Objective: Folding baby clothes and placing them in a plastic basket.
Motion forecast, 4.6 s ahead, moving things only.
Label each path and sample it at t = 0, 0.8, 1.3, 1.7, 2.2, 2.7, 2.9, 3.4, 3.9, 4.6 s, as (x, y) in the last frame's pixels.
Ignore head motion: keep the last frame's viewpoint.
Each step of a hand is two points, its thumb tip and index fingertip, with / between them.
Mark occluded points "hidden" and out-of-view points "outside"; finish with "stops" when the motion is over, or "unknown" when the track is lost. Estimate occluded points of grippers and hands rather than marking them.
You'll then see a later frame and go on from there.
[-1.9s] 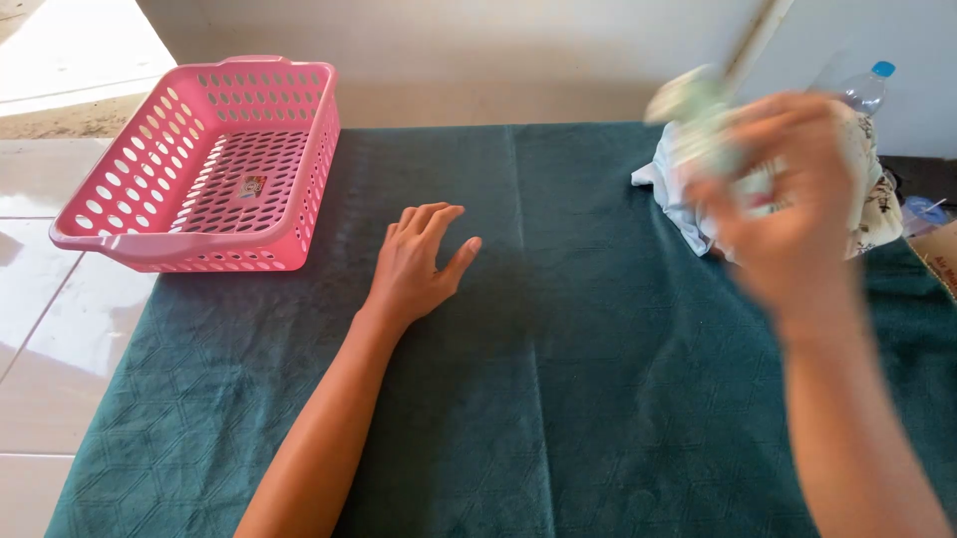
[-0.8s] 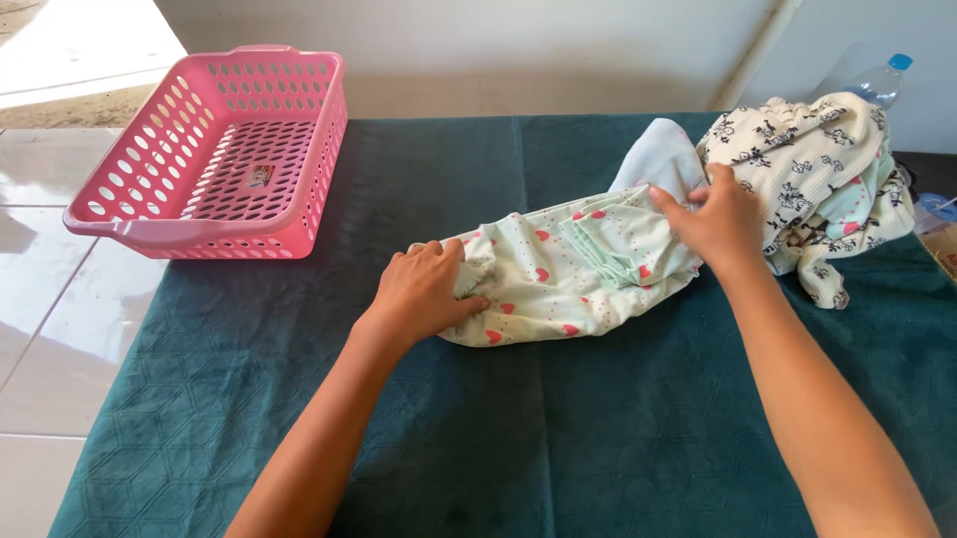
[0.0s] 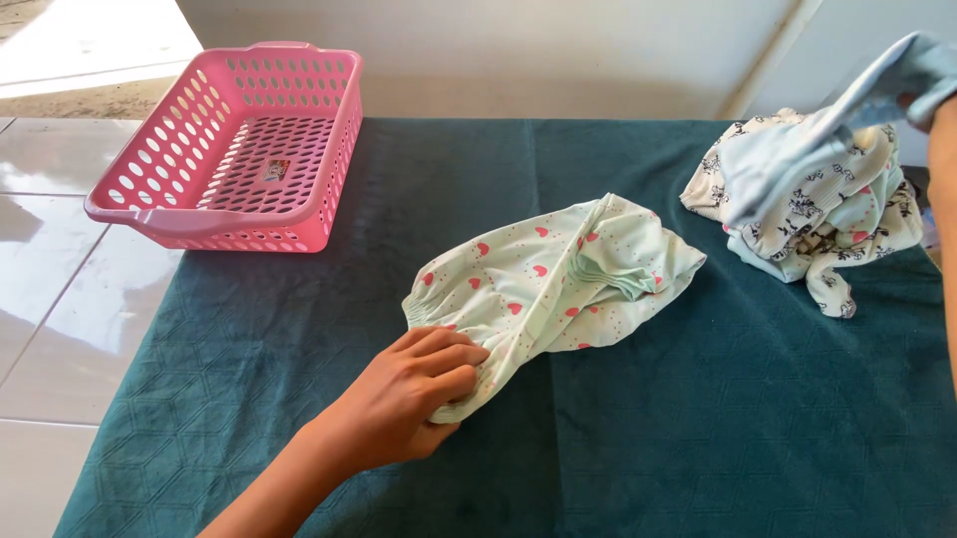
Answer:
mint baby pants with pink hearts: (541, 287) (541, 288) (540, 291) (551, 295) (652, 339) (602, 357) (601, 353) (537, 279) (537, 289) (513, 324)
light blue baby garment: (830, 131) (897, 52) (868, 139) stops
left hand: (467, 416)/(464, 396) (496, 420)/(501, 354) (481, 433)/(530, 393) (449, 422)/(481, 372) (448, 448)/(487, 441) (477, 319)/(454, 302) (462, 302)/(451, 295) (372, 206)/(356, 207) (437, 381)/(438, 348) (351, 415)/(368, 401)
right hand: (911, 89)/(908, 78) (890, 98)/(905, 76) (679, 241)/(675, 176) (683, 234)/(673, 215) (925, 233)/(930, 217) (755, 287)/(801, 244) (746, 286)/(751, 266) (756, 145)/(764, 131) (685, 364)/(696, 319) outside/(763, 532)

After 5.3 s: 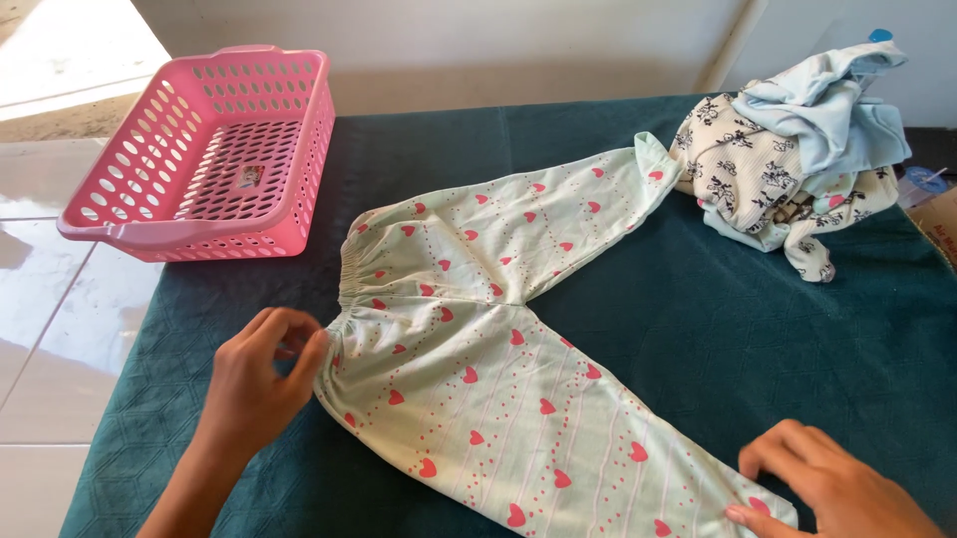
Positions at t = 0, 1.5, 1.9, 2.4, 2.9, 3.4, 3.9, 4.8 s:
mint baby pants with pink hearts: (501, 321) (501, 320) (501, 323) (500, 325) (508, 284) (502, 284) (510, 284) (521, 279)
light blue baby garment: (830, 108) (824, 44) (795, 82) (817, 78) stops
bundle of clothes with cream black-print garment: (770, 176) (791, 126) (780, 157) (804, 159) stops
left hand: (325, 338)/(314, 333) (352, 227)/(328, 226) (353, 218)/(331, 228) (346, 211)/(326, 208) (347, 199)/(312, 200) (372, 288)/(340, 282) (358, 304)/(339, 282) (416, 387)/(426, 366)
right hand: (741, 519)/(758, 492) (813, 147)/(830, 104) (761, 200)/(797, 118) (635, 183)/(666, 174) (681, 107)/(706, 96) (691, 341)/(726, 312) (790, 346)/(782, 330) (744, 456)/(733, 418)

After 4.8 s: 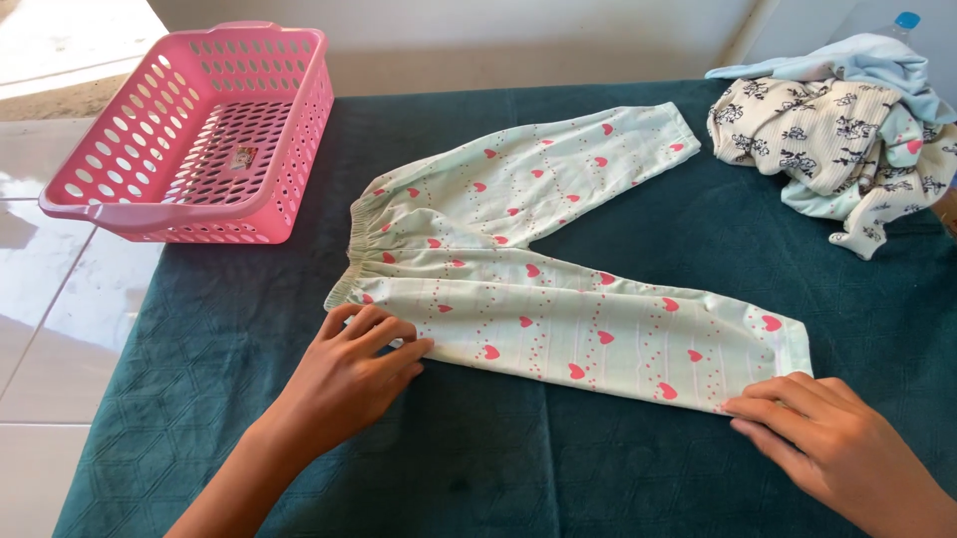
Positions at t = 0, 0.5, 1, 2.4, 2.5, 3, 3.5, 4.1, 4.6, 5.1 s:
left hand: (415, 374)/(425, 353) (406, 382)/(413, 370) (403, 403)/(409, 389) (488, 393)/(499, 274) (486, 396)/(499, 273) (473, 394)/(484, 262) (460, 390)/(473, 261) (467, 379)/(474, 258) (446, 208)/(456, 186) (460, 230)/(428, 172)
right hand: (744, 452)/(734, 414) (755, 467)/(749, 442) (766, 423)/(773, 403) (654, 410)/(664, 321) (655, 415)/(670, 321) (665, 430)/(686, 322) (669, 435)/(689, 323) (672, 433)/(689, 323) (631, 273)/(636, 247) (593, 229)/(581, 213)

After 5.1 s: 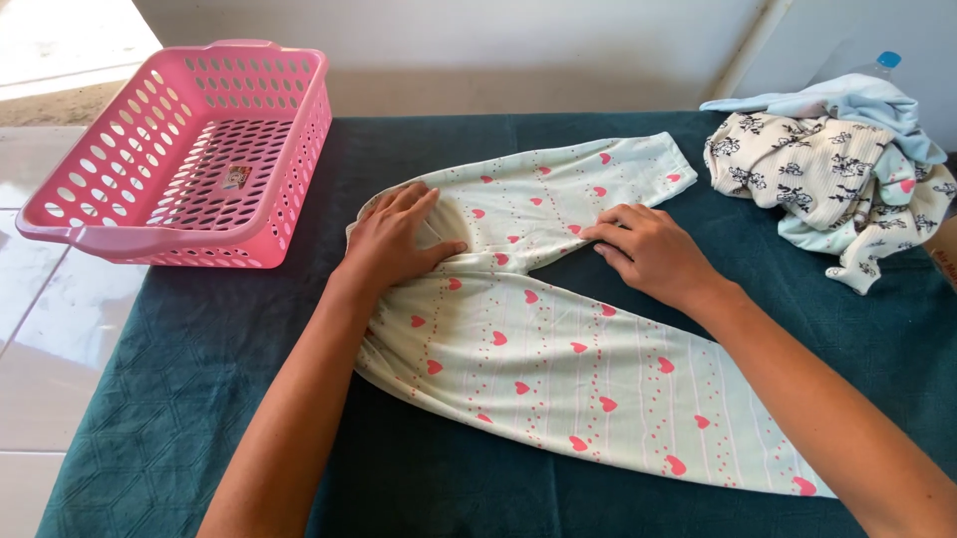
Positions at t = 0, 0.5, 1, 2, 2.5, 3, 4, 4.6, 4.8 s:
mint baby pants with pink hearts: (517, 291) (517, 291) (517, 291) (517, 291) (517, 291) (519, 285) (525, 186) (538, 202) (550, 243)
left hand: (463, 251)/(431, 191) (475, 265)/(432, 184) (472, 269)/(429, 186) (459, 235)/(426, 179) (375, 353)/(373, 269) (358, 289)/(370, 262) (371, 193)/(338, 216) (348, 191)/(325, 195) (354, 224)/(341, 236)
right hand: (599, 255)/(587, 238) (482, 226)/(470, 189) (548, 198)/(556, 152) (685, 326)/(668, 257) (837, 530)/(784, 440) (844, 354)/(828, 341) (654, 149)/(686, 154) (706, 174)/(714, 181) (727, 223)/(739, 219)

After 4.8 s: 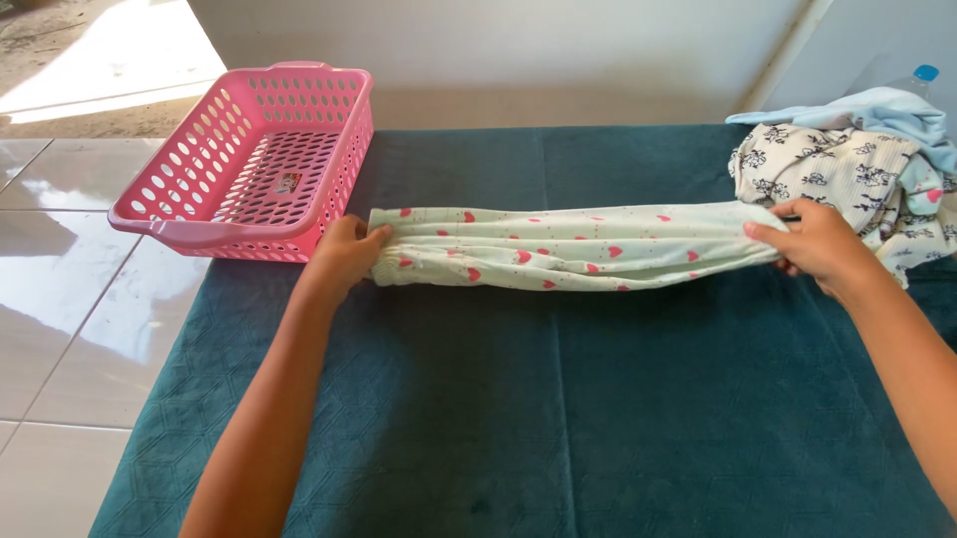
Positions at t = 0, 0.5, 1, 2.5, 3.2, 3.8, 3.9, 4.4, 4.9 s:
mint baby pants with pink hearts: (571, 248) (576, 278) (571, 282) stops
left hand: (388, 227)/(376, 239) (421, 296)/(413, 273) (440, 315)/(440, 294) (458, 345)/(459, 339) (453, 340)/(455, 334) (455, 338)/(458, 331) (457, 339)/(459, 331) (485, 342)/(478, 322) (484, 346)/(481, 341)
right hand: (746, 229)/(760, 224) (744, 313)/(758, 275) (729, 326)/(728, 304) (740, 318)/(735, 302) (755, 313)/(752, 296) (761, 225)/(768, 218) (757, 250)/(755, 235) (735, 295)/(733, 271) (768, 313)/(771, 297)

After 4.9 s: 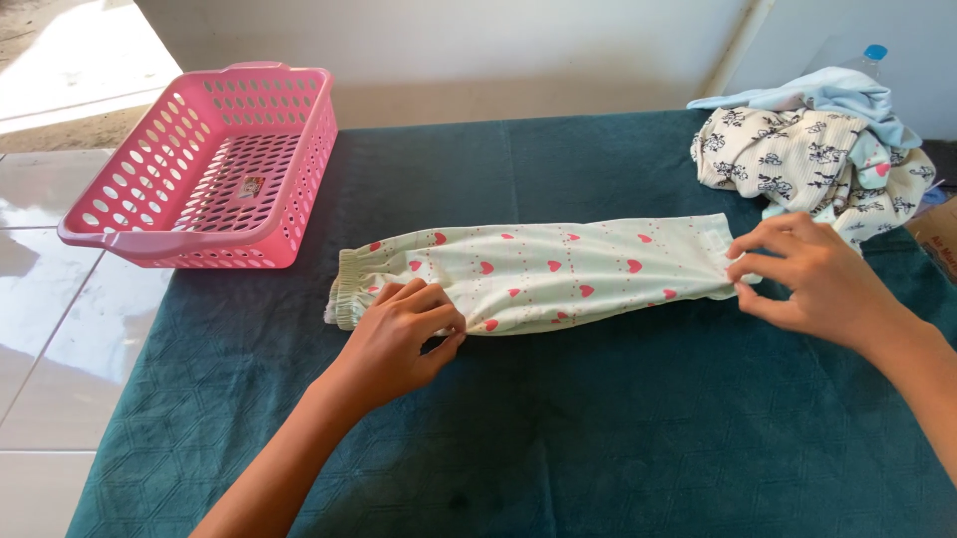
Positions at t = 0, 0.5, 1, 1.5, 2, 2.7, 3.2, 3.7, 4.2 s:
mint baby pants with pink hearts: (538, 276) (546, 287) (545, 283) (545, 283) (545, 283) (547, 282) (545, 281) (487, 286) (486, 287)
left hand: (458, 340)/(455, 335) (468, 325)/(465, 324) (517, 321)/(490, 245) (487, 334)/(440, 235) (474, 299)/(434, 237) (476, 297)/(433, 234) (475, 299)/(431, 234) (473, 302)/(430, 239) (442, 262)/(401, 248)
right hand: (733, 293)/(736, 277) (712, 309)/(713, 291) (597, 300)/(600, 233) (619, 306)/(642, 229) (665, 300)/(694, 230) (715, 269)/(748, 257) (671, 230)/(702, 197) (580, 315)/(586, 279) (571, 323)/(568, 286)

